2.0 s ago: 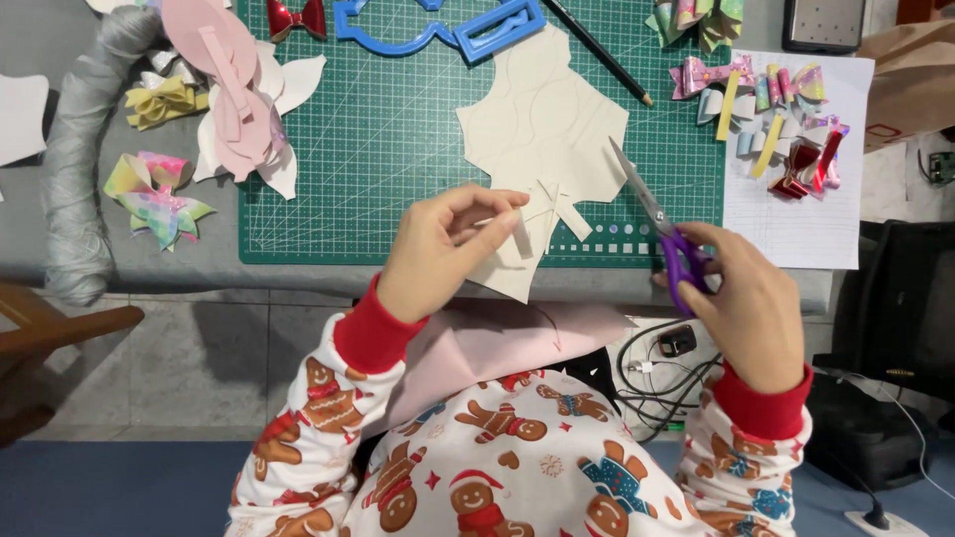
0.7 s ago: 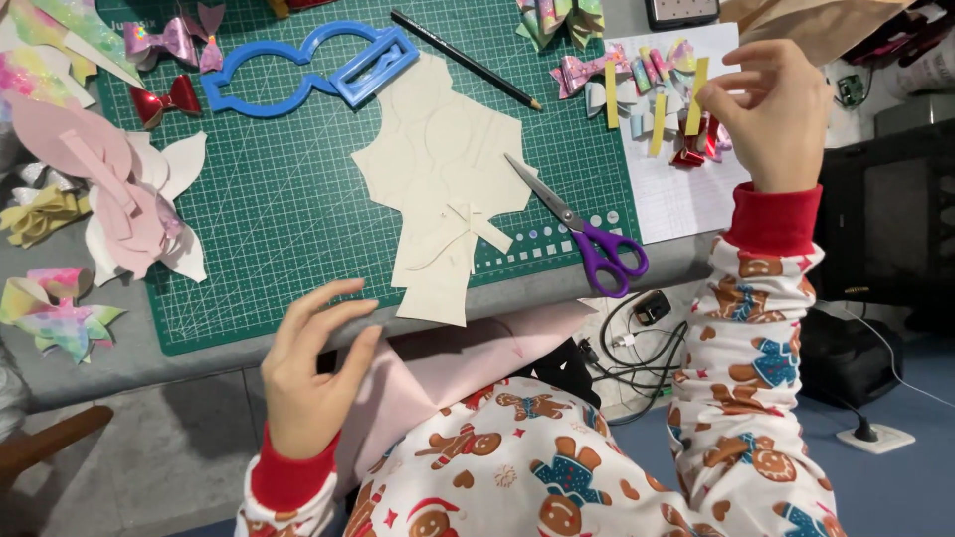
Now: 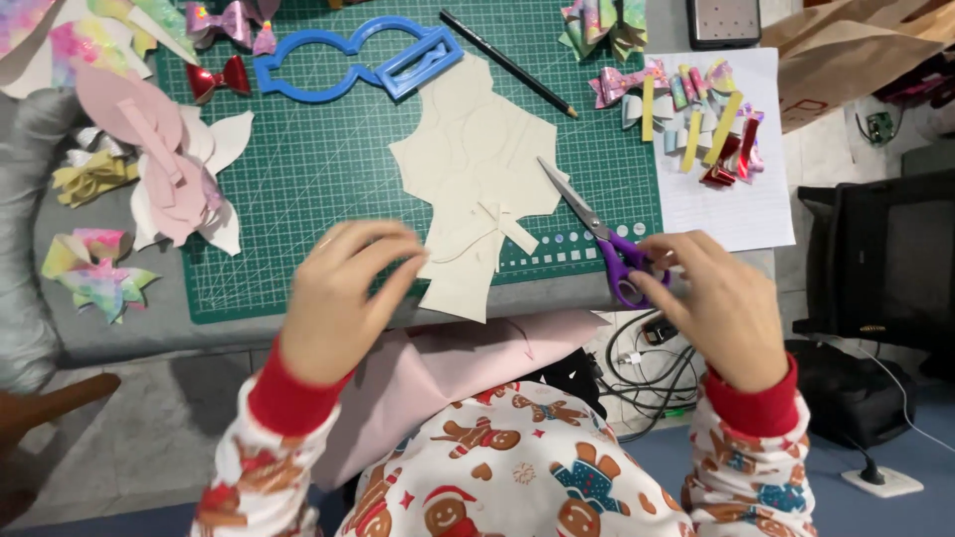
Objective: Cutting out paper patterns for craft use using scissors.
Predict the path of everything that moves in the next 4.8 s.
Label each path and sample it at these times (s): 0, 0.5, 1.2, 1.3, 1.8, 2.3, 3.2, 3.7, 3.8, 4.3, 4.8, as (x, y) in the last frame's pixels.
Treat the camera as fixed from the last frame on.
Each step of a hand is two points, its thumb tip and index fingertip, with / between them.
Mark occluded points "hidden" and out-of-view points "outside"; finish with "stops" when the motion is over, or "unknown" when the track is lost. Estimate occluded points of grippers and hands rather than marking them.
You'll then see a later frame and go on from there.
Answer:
purple-handled scissors: (603, 234) (602, 235) (606, 257) (584, 256) (583, 238) (596, 232) (524, 315) (522, 316) (522, 316) (525, 315) (593, 267)
small cream pattern strip: (516, 233) (519, 253) (512, 249) (518, 247) (488, 260) (475, 280) (470, 272) (466, 274) (466, 274) (468, 269) (489, 290)
left hand: (419, 268)/(419, 252) (507, 227)/(528, 216) (510, 258)/(505, 259) (516, 262)/(509, 263) (496, 265)/(488, 270) (500, 287)/(492, 272) (505, 273)/(499, 286) (502, 273)/(499, 289) (500, 271)/(497, 286) (500, 278)/(496, 275) (493, 313)/(482, 303)
right hand: (637, 275)/(648, 244) (638, 289)/(638, 234) (554, 305)/(573, 281) (529, 305)/(552, 283) (525, 276)/(552, 265) (527, 273)/(560, 260) (486, 389)/(501, 354) (479, 378)/(499, 359) (481, 378)/(502, 358) (490, 382)/(508, 369) (514, 299)/(543, 308)

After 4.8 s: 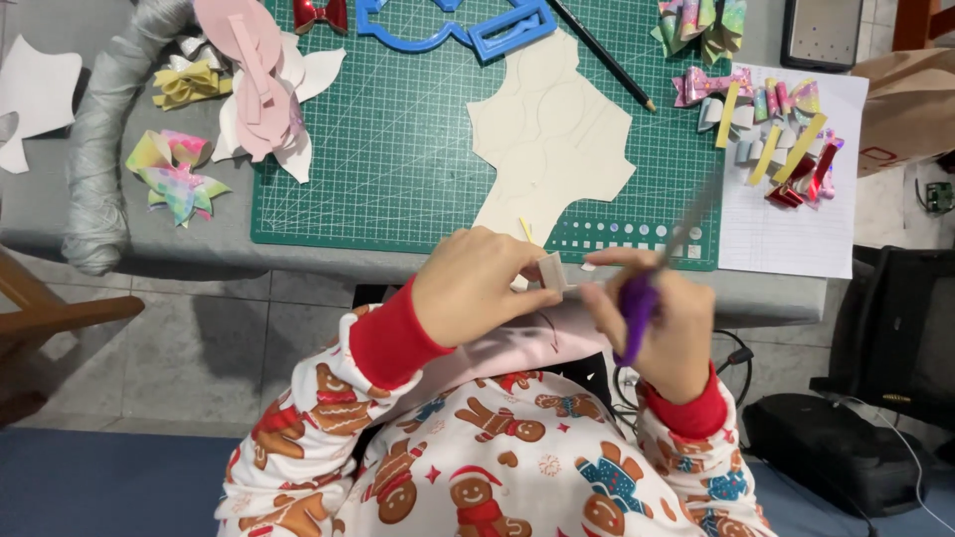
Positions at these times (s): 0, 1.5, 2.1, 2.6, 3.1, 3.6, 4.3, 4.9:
purple-handled scissors: (657, 268) (573, 303) (573, 303) stops
small cream pattern strip: (551, 273) (578, 222) (583, 223) (583, 223) (583, 226) (582, 235) (580, 238) (578, 252)
left hand: (551, 296)/(538, 285) (560, 251)/(560, 252) (563, 255)/(565, 257) (562, 256)/(565, 258) (564, 258)/(564, 257) (566, 244)/(565, 241) (566, 245)/(566, 241) (568, 236)/(568, 230)
right hand: (574, 286)/(600, 300) (535, 362)/(548, 337) (530, 357)/(550, 336) (532, 356)/(554, 341) (531, 354)/(556, 346) (529, 356)/(552, 341) (531, 351)/(559, 349) (530, 350)/(555, 339)

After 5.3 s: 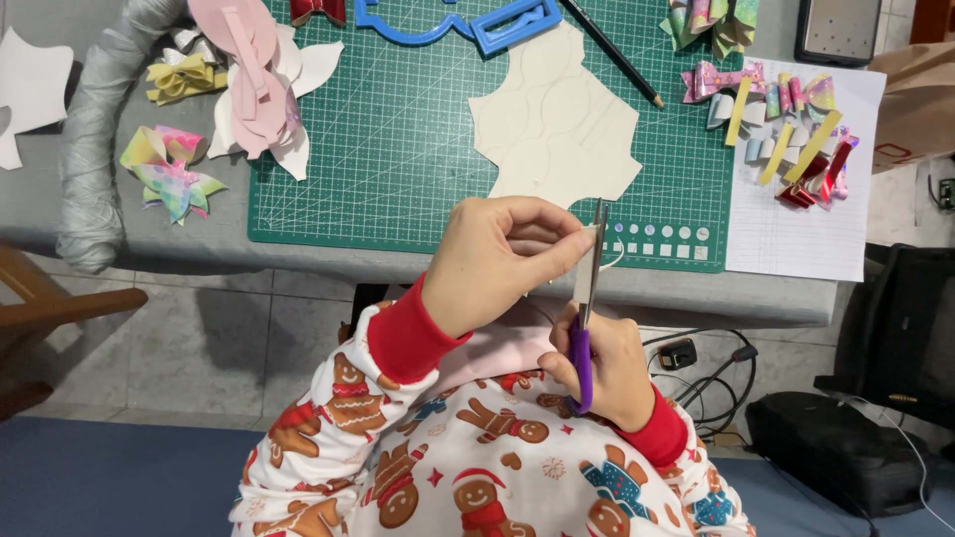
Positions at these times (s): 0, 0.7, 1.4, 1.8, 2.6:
purple-handled scissors: (585, 306) (583, 296) (684, 234) (690, 240) (690, 240)
small cream pattern strip: (585, 264) (581, 272) (459, 299) (481, 300) (492, 307)
left hand: (579, 245)/(578, 239) (581, 253)/(579, 248) (452, 292)/(451, 294) (482, 295)/(477, 291) (490, 301)/(487, 299)
right hand: (534, 357)/(563, 352) (539, 338)/(562, 347) (709, 295)/(718, 249) (573, 380)/(566, 300) (555, 348)/(542, 306)

